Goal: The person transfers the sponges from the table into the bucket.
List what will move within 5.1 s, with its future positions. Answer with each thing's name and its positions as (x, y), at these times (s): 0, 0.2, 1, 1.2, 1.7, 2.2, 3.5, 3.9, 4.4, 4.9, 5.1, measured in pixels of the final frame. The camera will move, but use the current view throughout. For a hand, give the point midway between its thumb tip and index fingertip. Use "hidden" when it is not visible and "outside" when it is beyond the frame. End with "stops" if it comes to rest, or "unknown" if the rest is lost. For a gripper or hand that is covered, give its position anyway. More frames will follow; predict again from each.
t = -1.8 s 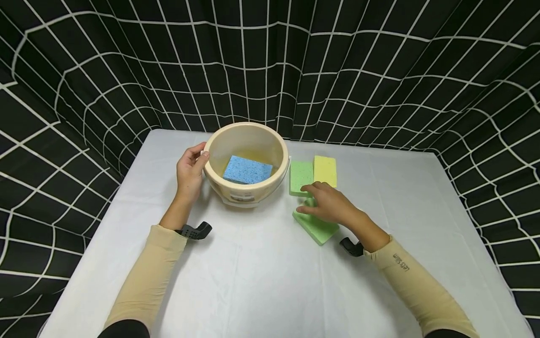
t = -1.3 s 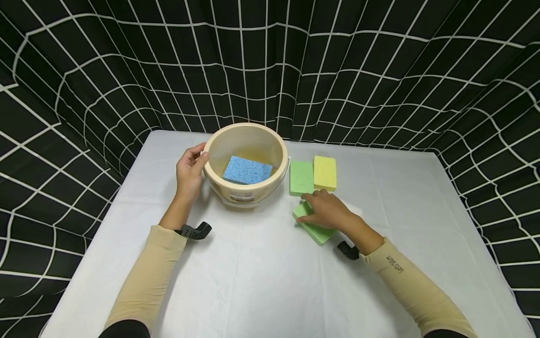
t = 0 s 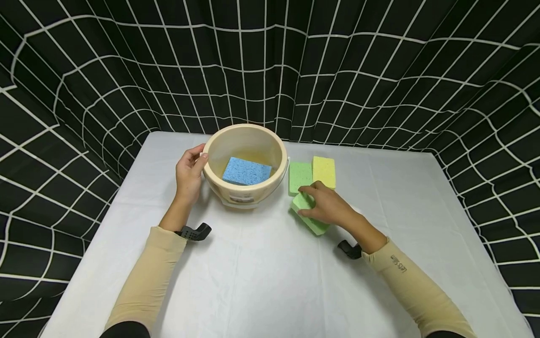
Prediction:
light green sponge: (310, 215) (313, 213) (329, 185) (329, 181) (331, 163) (325, 148) (287, 133) (273, 133) (253, 142) (245, 150) (244, 154)
right hand: (305, 203) (307, 198) (321, 171) (320, 166) (324, 151) (319, 134) (279, 122) (264, 124) (245, 135) (237, 145) (236, 148)

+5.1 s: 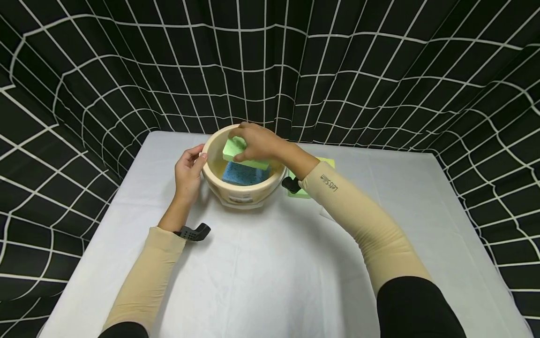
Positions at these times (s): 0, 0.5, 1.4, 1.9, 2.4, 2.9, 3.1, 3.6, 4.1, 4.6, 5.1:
light green sponge: (243, 154) (242, 166) (240, 172) stops
yellow sponge: (327, 163) (327, 163) (327, 163) (327, 163) (327, 163) (327, 163) (327, 163) (327, 163) (327, 163) (322, 176) (322, 176)
right hand: (235, 149) (233, 159) (231, 164) (241, 145) (260, 122) (297, 113) (306, 119) (319, 136) (323, 147) (322, 162) (324, 162)

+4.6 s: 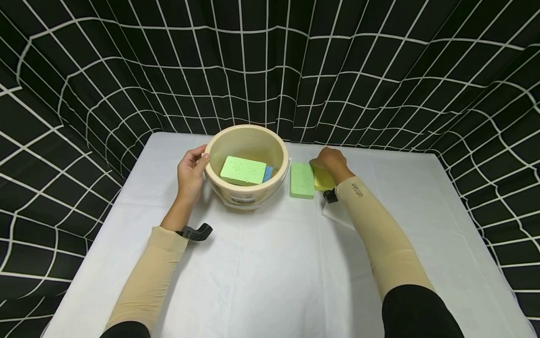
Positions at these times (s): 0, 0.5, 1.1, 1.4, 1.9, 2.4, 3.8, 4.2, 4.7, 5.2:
yellow sponge: (324, 176) (324, 176) (324, 168) (323, 157) (313, 145) (301, 136) (252, 145) (245, 156) (243, 168) (242, 170)
right hand: (324, 162) (325, 163) (323, 151) (321, 143) (307, 128) (294, 121) (239, 136) (233, 149) (231, 164) (230, 165)

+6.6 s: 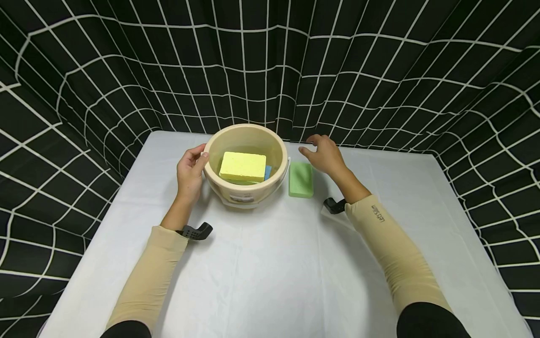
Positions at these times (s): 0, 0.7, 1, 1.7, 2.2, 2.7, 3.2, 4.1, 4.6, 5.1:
light green sponge: (300, 179) (302, 180) (301, 179) (306, 175) (312, 161) (310, 152) (305, 141) (286, 135) (266, 136) (253, 143)
right hand: (309, 144) (303, 167) (301, 171) (305, 164) (310, 150) (308, 140) (302, 132) (282, 130) (263, 135) (250, 144)

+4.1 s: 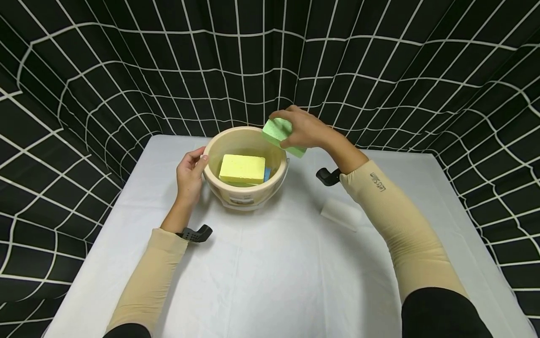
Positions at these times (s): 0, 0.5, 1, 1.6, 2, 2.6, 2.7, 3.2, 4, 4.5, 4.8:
light green sponge: (284, 137) (263, 138) (250, 146) (240, 155) (239, 160) stops
right hand: (280, 132) (261, 137) (248, 146) (239, 156) (237, 162) (238, 163) (237, 163) (242, 155) (313, 166) (335, 196) (338, 205)

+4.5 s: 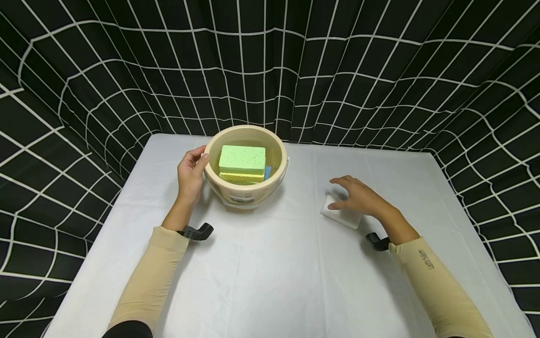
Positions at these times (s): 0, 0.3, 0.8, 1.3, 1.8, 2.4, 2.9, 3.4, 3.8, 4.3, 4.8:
white sponge: (340, 212) (340, 212) (338, 211) (335, 198) (336, 172) (325, 145) (313, 138) (295, 130) (276, 133) (257, 139) (245, 148)
right hand: (335, 194) (337, 203) (340, 209) (339, 195) (337, 172) (327, 148) (317, 140) (299, 133) (278, 134) (258, 141) (245, 150)

